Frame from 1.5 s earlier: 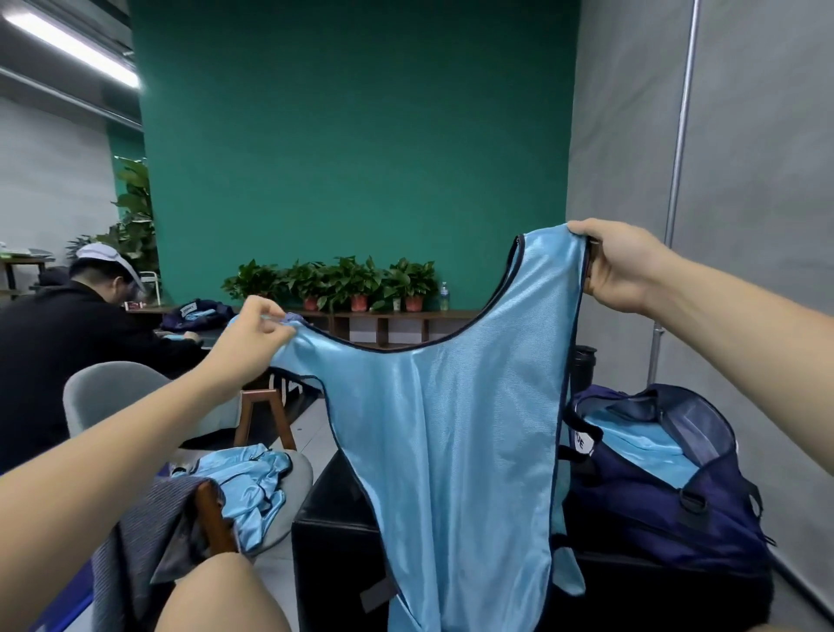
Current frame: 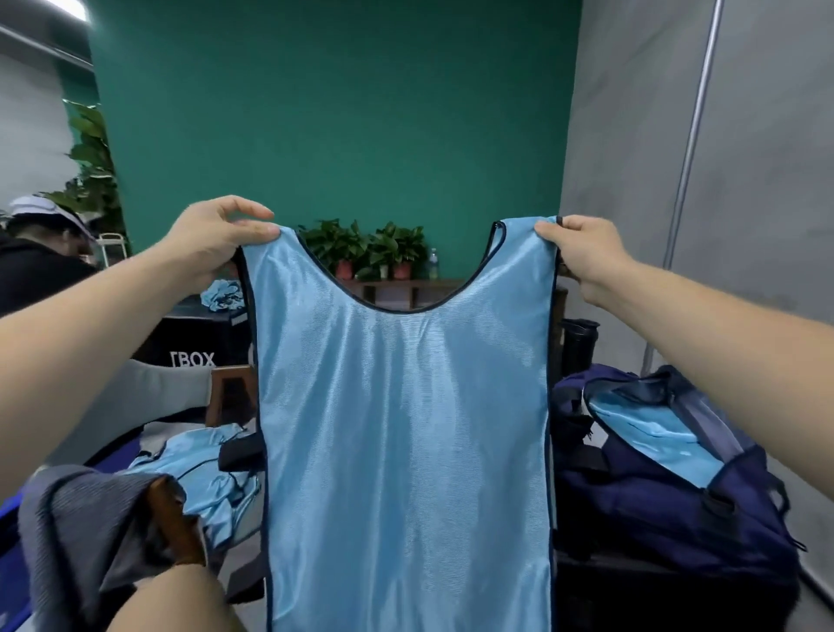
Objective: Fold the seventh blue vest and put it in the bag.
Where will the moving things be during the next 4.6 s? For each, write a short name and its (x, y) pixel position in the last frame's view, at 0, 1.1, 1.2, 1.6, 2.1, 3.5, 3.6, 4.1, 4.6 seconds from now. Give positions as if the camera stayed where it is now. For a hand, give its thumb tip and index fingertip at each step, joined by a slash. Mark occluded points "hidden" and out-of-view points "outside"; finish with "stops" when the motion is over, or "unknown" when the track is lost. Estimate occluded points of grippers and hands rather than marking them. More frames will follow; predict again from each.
light blue vest with black trim: (407, 489) (417, 465) (417, 461) (417, 459) (418, 469) (412, 465) stops
left hand: (279, 234)/(270, 223) (352, 330)/(352, 325) (354, 330)/(354, 326) (361, 329)/(356, 322) (362, 385)/(359, 383) (510, 550)/(506, 541) (497, 541)/(497, 536) (499, 540)/(498, 533) (513, 545)/(512, 535)
right hand: (532, 223)/(542, 244) (485, 336)/(492, 342) (485, 334)/(486, 339) (480, 340)/(484, 347) (477, 378)/(483, 378) (520, 523)/(541, 507) (518, 549)/(536, 513) (569, 504)/(554, 503) (548, 547)/(518, 505)

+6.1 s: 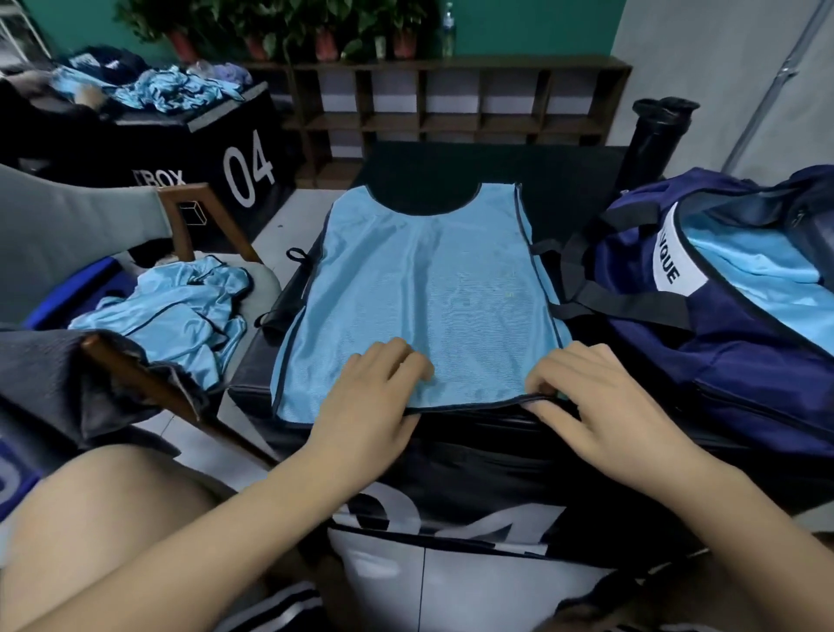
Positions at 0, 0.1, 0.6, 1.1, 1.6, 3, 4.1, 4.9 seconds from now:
light blue vest with black trim: (424, 293) (423, 294) (423, 297) (428, 301) (429, 303) (421, 305) (410, 305) (406, 307)
left hand: (398, 418)/(422, 382) (355, 420)/(382, 384) (273, 383)/(270, 370) (306, 381)/(303, 358) (308, 378)/(296, 367) (251, 377)/(259, 369) (229, 399)/(238, 390) (219, 389)/(223, 377)
right hand: (529, 401)/(540, 402) (525, 404)/(539, 406) (512, 418)/(541, 405) (312, 378)/(318, 369) (332, 366)/(333, 376) (375, 405)/(371, 396) (593, 410)/(568, 406) (516, 427)/(519, 410)

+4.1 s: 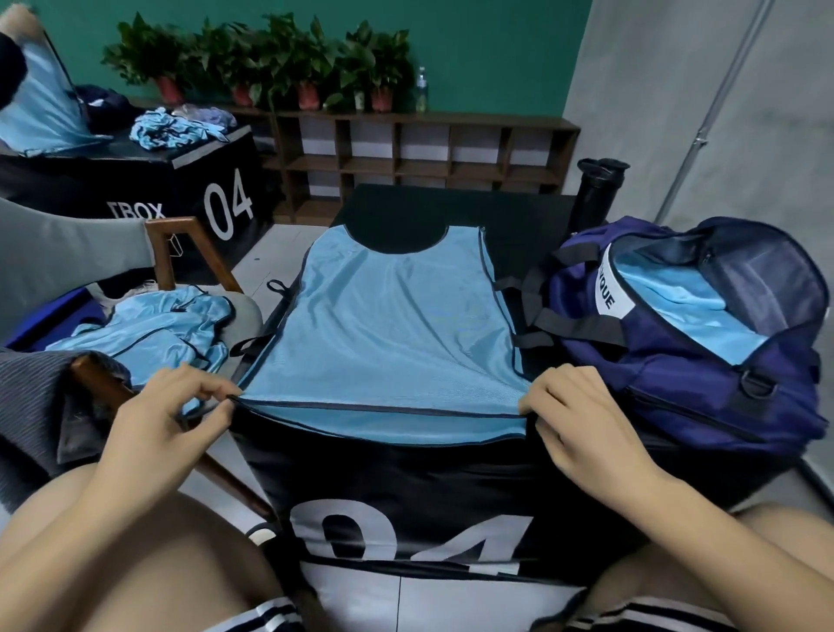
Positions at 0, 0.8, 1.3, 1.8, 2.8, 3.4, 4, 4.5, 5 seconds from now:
light blue vest with black trim: (391, 328) (389, 330) (389, 328) (389, 338) (389, 377) (396, 317) (403, 331) (403, 329) (387, 263)
left hand: (225, 412)/(235, 402) (215, 404)/(220, 391) (217, 405)/(214, 399) (218, 403)/(211, 407) (207, 364)/(218, 364) (284, 235)/(292, 251) (309, 260)/(301, 260) (296, 258)/(301, 266) (259, 175)/(265, 181)
right hand: (550, 416)/(529, 412) (486, 433)/(489, 418) (560, 427)/(540, 429) (541, 449)/(549, 438) (546, 374)/(575, 386) (502, 228)/(519, 245) (492, 267)/(496, 271) (496, 269)/(496, 270) (495, 190)/(503, 192)

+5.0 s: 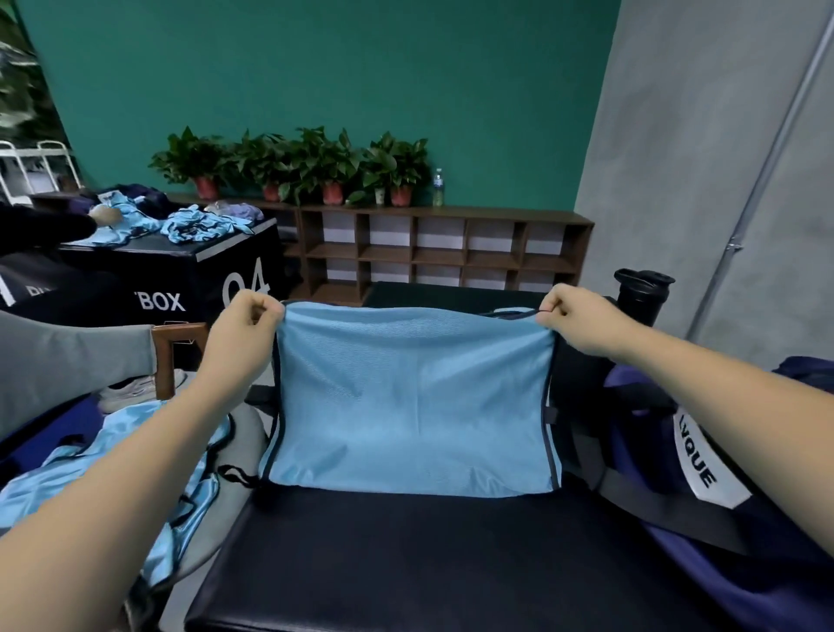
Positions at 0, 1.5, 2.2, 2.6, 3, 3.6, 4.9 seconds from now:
light blue vest with black trim: (414, 401) (440, 410) (457, 440) (463, 450) (472, 446) (485, 462) (469, 474)
left hand: (275, 302)/(280, 309) (438, 456)/(447, 456) (511, 543)/(514, 536) (523, 570)/(520, 514) (401, 521)/(408, 504) (349, 507)/(355, 504) (403, 364)/(397, 349)
right hand: (538, 315)/(547, 318) (578, 352)/(562, 357) (510, 510)/(510, 519) (529, 546)/(531, 545) (556, 548)/(559, 545) (575, 543)/(592, 553) (573, 445)/(564, 422)

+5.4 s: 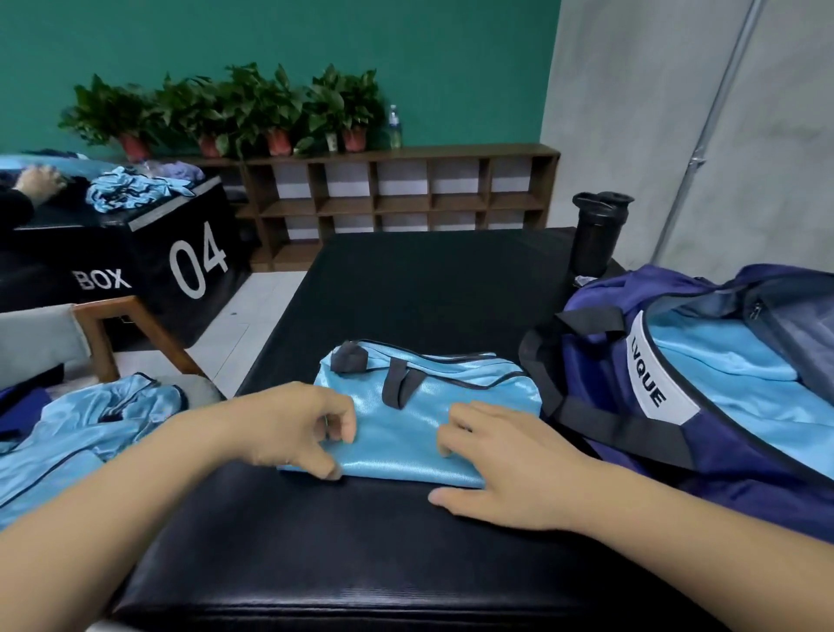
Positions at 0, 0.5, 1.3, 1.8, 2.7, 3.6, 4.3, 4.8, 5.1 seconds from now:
light blue vest with black trim: (410, 420) (399, 483) (400, 473) (404, 472) (413, 463) (388, 459) (393, 455) (392, 436) (383, 466)
left hand: (337, 478)/(347, 446) (333, 542)/(332, 534) (332, 473)/(342, 410) (384, 464)/(376, 457) (427, 552)/(441, 518) (321, 478)/(337, 464) (358, 574)/(362, 553) (349, 494)/(338, 490) (334, 457)/(322, 462)
right hand: (436, 493)/(459, 460) (462, 537)/(482, 528) (456, 465)/(448, 399) (454, 464)/(444, 401) (455, 465)/(454, 397) (444, 488)/(449, 479) (485, 559)/(441, 466) (465, 528)/(451, 479) (468, 480)/(472, 469)

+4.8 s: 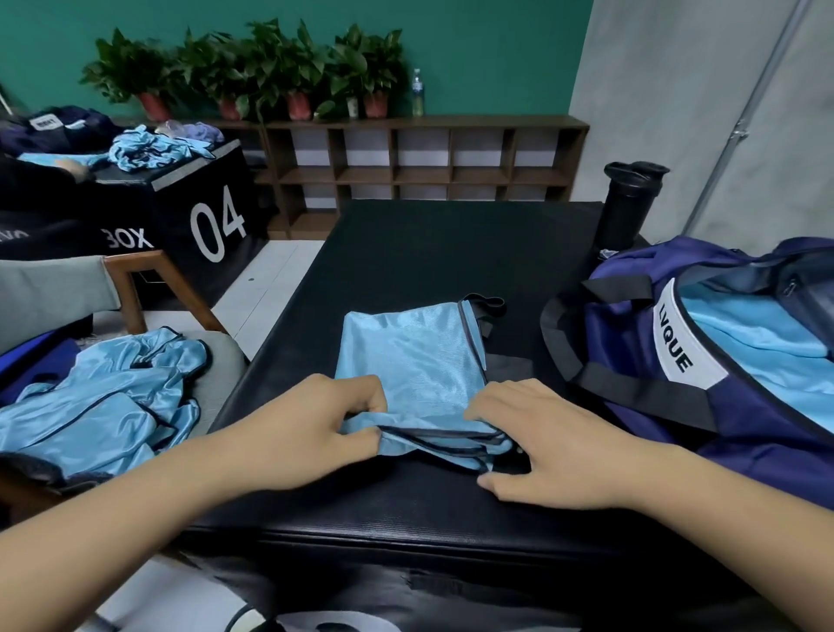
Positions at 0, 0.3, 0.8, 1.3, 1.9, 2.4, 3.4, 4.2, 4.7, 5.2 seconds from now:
light blue vest with black trim: (417, 387) (408, 414) (411, 398) (406, 399) (414, 396) (411, 395) (436, 397) (444, 402) (448, 414) (450, 424)
left hand: (374, 437)/(365, 433) (362, 402)/(349, 407) (367, 348)/(364, 356) (386, 369)/(373, 352) (382, 388)/(388, 355) (371, 365)/(365, 361) (398, 471)/(406, 462) (423, 372)/(418, 378) (403, 372)/(394, 396) (410, 391)/(377, 393)
right hand: (484, 476)/(472, 431) (489, 432)/(493, 423) (474, 360)/(471, 348) (458, 385)/(477, 395) (495, 360)/(493, 352) (461, 455)/(469, 444) (510, 453)/(453, 437) (489, 371)/(495, 390) (486, 359)/(527, 384) (471, 365)/(465, 347)

